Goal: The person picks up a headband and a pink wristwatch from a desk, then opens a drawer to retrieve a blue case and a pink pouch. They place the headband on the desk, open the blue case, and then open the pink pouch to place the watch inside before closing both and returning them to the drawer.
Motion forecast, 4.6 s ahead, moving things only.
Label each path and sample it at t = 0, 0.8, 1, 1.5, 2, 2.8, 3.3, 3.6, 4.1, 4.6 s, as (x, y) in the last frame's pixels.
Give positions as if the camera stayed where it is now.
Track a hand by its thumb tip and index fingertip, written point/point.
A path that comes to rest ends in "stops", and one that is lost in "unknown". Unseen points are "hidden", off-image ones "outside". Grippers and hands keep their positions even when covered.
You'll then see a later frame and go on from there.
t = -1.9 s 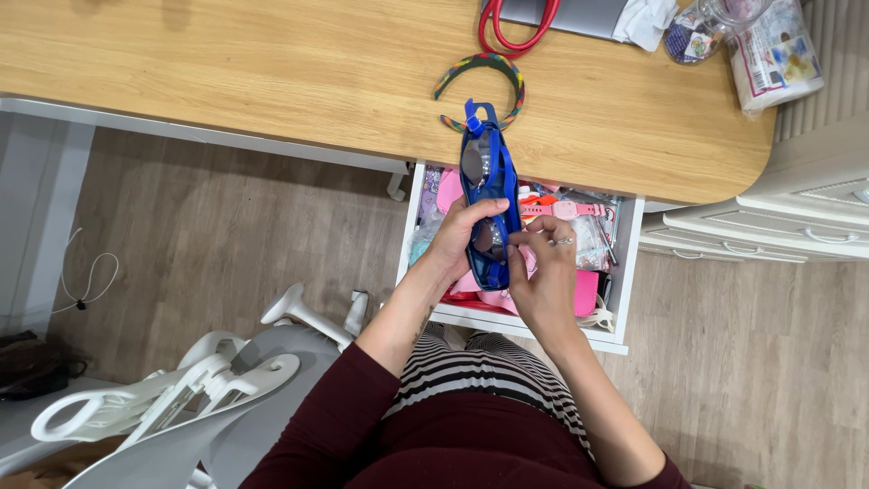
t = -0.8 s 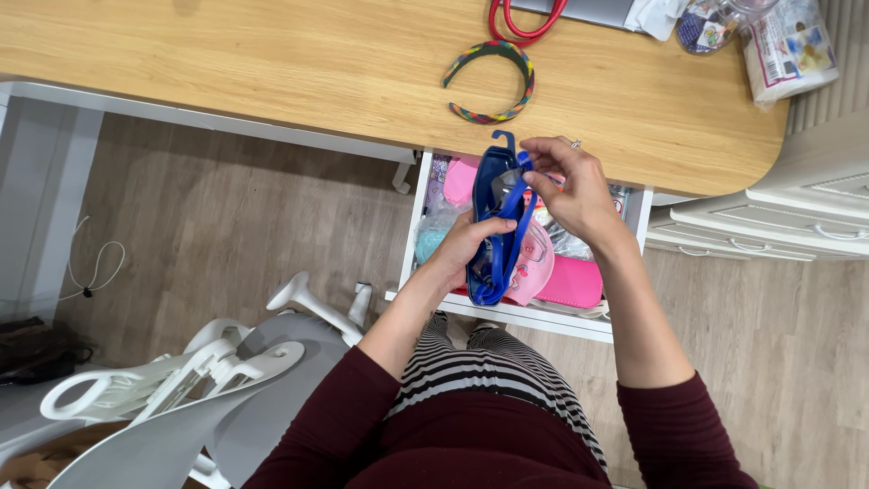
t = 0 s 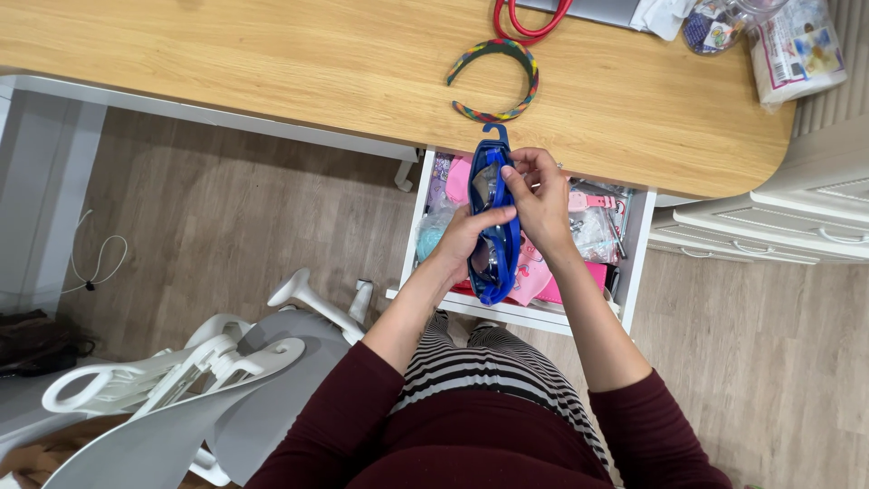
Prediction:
blue goggle case base with hook: (490, 219) (416, 224) (431, 218) (491, 210) (491, 191) (504, 192) (517, 190) (513, 194) (507, 179) (503, 176)
clear plastic case lid: hidden (506, 236) (533, 233) (522, 197) (509, 191) (526, 191) (547, 186) (549, 193) (613, 160) (620, 201)
blue swimming goggles: (496, 221) (421, 225) (436, 222) (496, 212) (504, 194) (519, 194) (534, 191) (531, 197) (516, 181) (517, 180)
left hand: (519, 209)/(512, 206) (449, 213)/(432, 213) (461, 212)/(446, 209) (511, 197)/(503, 196) (489, 181)/(508, 179) (505, 149)/(523, 154) (526, 142)/(532, 156) (525, 145)/(535, 166) (532, 170)/(542, 165) (518, 160)/(539, 168)
right hand: (506, 168)/(510, 157) (534, 244)/(533, 225) (559, 259)/(561, 226) (536, 251)/(532, 190) (497, 246)/(520, 190) (519, 242)/(545, 188) (538, 233)/(566, 181) (553, 228)/(577, 179) (632, 221)/(635, 169) (639, 239)/(609, 177)

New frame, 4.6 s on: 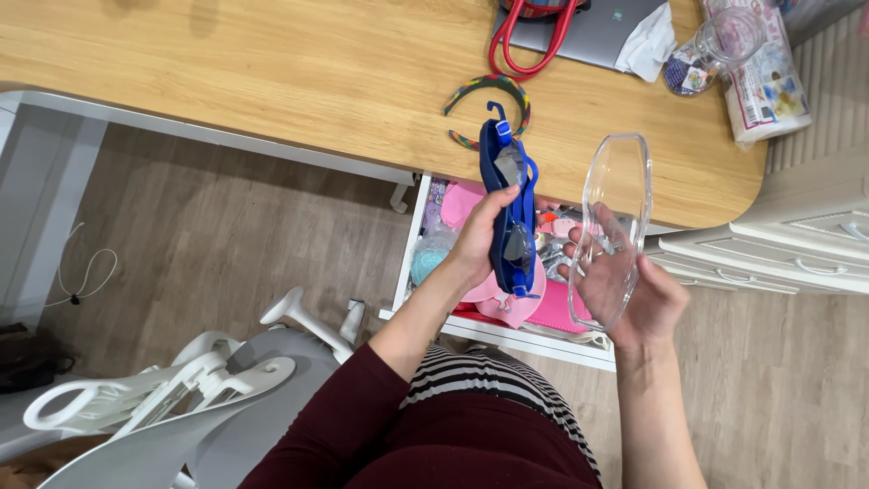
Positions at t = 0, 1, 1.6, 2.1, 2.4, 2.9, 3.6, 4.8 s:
blue goggle case base with hook: (501, 204) (525, 208) (488, 190) (527, 210) (526, 213) (496, 216) (492, 198) (491, 191)
clear plastic case lid: (611, 231) (556, 225) (575, 223) (579, 203) (559, 211) (524, 218) (517, 192) (515, 184)
blue swimming goggles: (515, 208) (544, 211) (558, 225) (562, 216) (550, 220) (514, 222) (511, 202) (510, 193)
left hand: (516, 190)/(535, 197) (564, 215)/(535, 185) (521, 186)/(500, 173) (547, 200)/(543, 194) (550, 192)/(543, 193) (522, 168)/(528, 191) (515, 159)/(514, 167) (488, 142)/(526, 151)
right hand: (629, 267)/(601, 208) (539, 229)/(546, 203) (570, 235)/(587, 190) (573, 221)/(596, 162) (550, 228)/(572, 168) (558, 280)/(590, 210) (532, 303)/(564, 235) (543, 239)/(546, 238)

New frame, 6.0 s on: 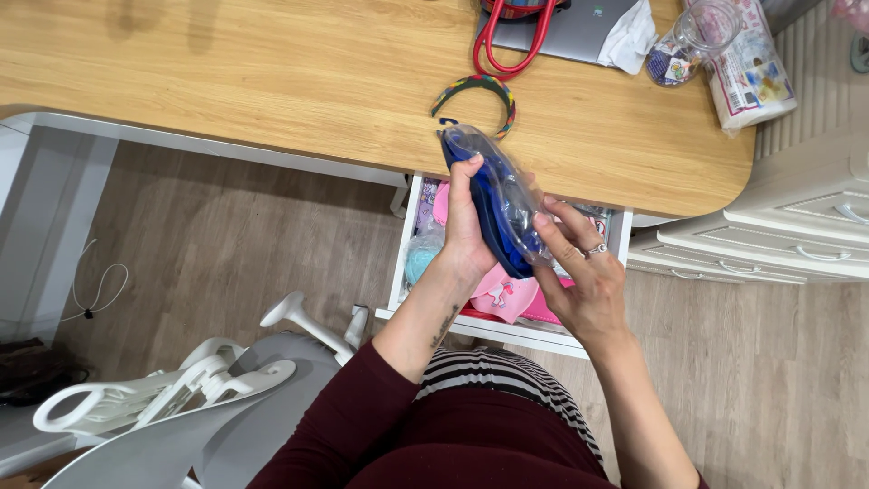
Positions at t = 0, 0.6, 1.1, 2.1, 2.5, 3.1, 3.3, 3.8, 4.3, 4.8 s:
blue goggle case base with hook: (485, 206) (476, 195) (480, 185) (496, 193) (501, 200) (490, 205) (492, 206) (493, 214) (523, 253) (531, 236)
clear plastic case lid: (502, 194) (479, 194) (472, 184) (514, 188) (523, 191) (510, 197) (511, 200) (510, 210) (540, 259) (536, 236)
blue swimming goggles: (496, 200) (482, 191) (478, 180) (510, 190) (517, 194) (503, 200) (506, 203) (503, 210) (536, 256) (534, 236)
left hand: (487, 151)/(515, 165) (442, 154)/(506, 158) (429, 150)/(506, 135) (477, 148)/(544, 168) (495, 135)/(539, 169) (492, 144)/(527, 176) (508, 150)/(525, 183) (537, 190)/(525, 202) (558, 298)/(557, 272) (556, 262)/(535, 248)
right hand: (535, 249)/(535, 218) (511, 261)/(552, 206) (495, 269)/(514, 227) (511, 255)/(554, 195) (522, 255)/(552, 197) (505, 257)/(536, 201) (508, 261)/(536, 207) (500, 281)/(532, 222) (547, 199)/(533, 194) (556, 165)/(551, 181)

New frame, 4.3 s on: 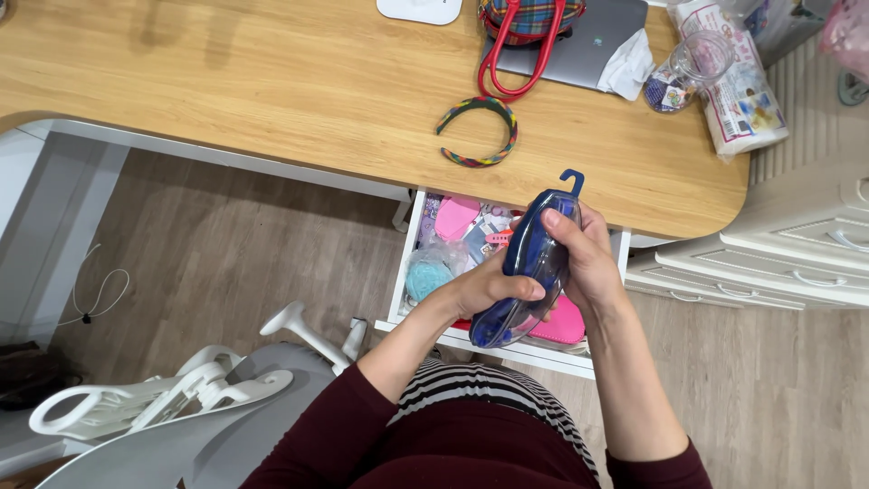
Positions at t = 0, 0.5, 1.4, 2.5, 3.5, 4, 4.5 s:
blue goggle case base with hook: (521, 265) (532, 249) (443, 233) (466, 222) (480, 229) stops
clear plastic case lid: (538, 272) (535, 249) (443, 238) (466, 229) (485, 240) stops
blue swimming goggles: (534, 269) (534, 249) (441, 237) (465, 227) (482, 235) stops
pink zippered pouch: (561, 321) (561, 321) (561, 321) (573, 277) (720, 252) (660, 330) (576, 288)
left hand: (554, 308)/(553, 284) (552, 274)/(533, 261) (452, 243)/(429, 249) (456, 246)/(434, 231) (568, 301)/(533, 253) (558, 310)/(515, 289) (472, 244)/(488, 267)
right hand: (545, 214)/(532, 209) (554, 181)/(549, 197) (553, 304)/(546, 303) (558, 309)/(581, 310) (595, 238)/(592, 204) (564, 210)/(557, 212) (512, 312)/(511, 306)

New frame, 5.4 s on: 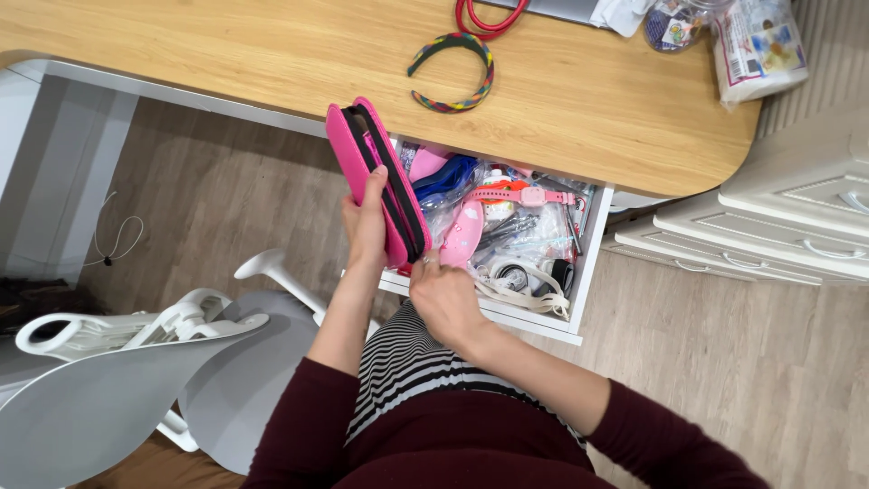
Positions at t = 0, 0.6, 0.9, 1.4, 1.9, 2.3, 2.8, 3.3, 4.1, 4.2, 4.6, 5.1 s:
blue goggle case base with hook: (444, 179) (444, 179) (435, 177) (429, 183) (462, 202) (436, 156) (438, 163) (425, 148) (438, 163) (440, 163) (447, 171) (428, 144)
clear plastic case lid: (449, 192) (449, 192) (441, 183) (435, 187) (473, 206) (447, 162) (447, 169) (431, 148) (452, 164) (453, 163) (454, 168) (454, 145)
blue swimming goggles: (447, 185) (447, 185) (441, 185) (432, 186) (473, 207) (448, 159) (450, 165) (434, 151) (451, 166) (451, 165) (455, 171) (454, 146)
pink zippered pouch: (379, 182) (363, 173) (338, 153) (318, 124) (306, 45) (304, 53) stops
left hand: (386, 165)/(377, 187) (354, 142)/(374, 169) (332, 126)/(348, 159) (316, 101)/(321, 126) (346, 55)/(290, 29) (440, 160)/(440, 105) (431, 166)/(452, 119) (423, 79)/(441, 107) (448, 133)/(454, 124) (450, 135)/(455, 125) (450, 112)/(466, 137) (419, 129)/(439, 90)
right hand: (421, 278)/(423, 275) (414, 257)/(419, 253) (434, 205)/(411, 176) (428, 208)/(425, 175) (486, 187)/(472, 193) (462, 150)/(464, 136) (465, 152)/(481, 133) (417, 181)/(481, 122) (435, 199)/(491, 139) (436, 200)/(493, 142) (427, 186)/(493, 140) (419, 194)/(499, 134)

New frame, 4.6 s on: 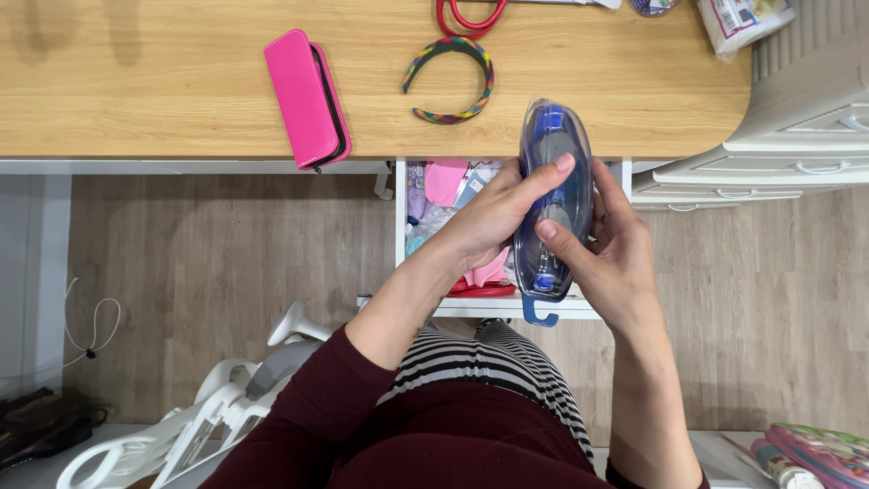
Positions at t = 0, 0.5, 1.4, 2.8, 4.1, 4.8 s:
blue goggle case base with hook: (551, 206) (547, 188) (590, 211) (601, 218) (556, 198) (543, 147)
clear plastic case lid: (554, 200) (573, 182) (606, 211) (617, 219) (555, 192) (538, 147)
blue swimming goggles: (553, 202) (570, 182) (606, 201) (617, 211) (553, 189) (538, 144)
left hand: (573, 153)/(559, 165) (583, 189)/(544, 129) (584, 261)/(582, 165) (574, 285)/(580, 173) (571, 143)/(566, 162) (526, 131)/(535, 123)
right hand: (540, 228)/(592, 163) (546, 243)/(620, 161) (615, 221)/(620, 173) (617, 258)/(634, 184) (582, 172)/(584, 139) (530, 228)/(572, 137)

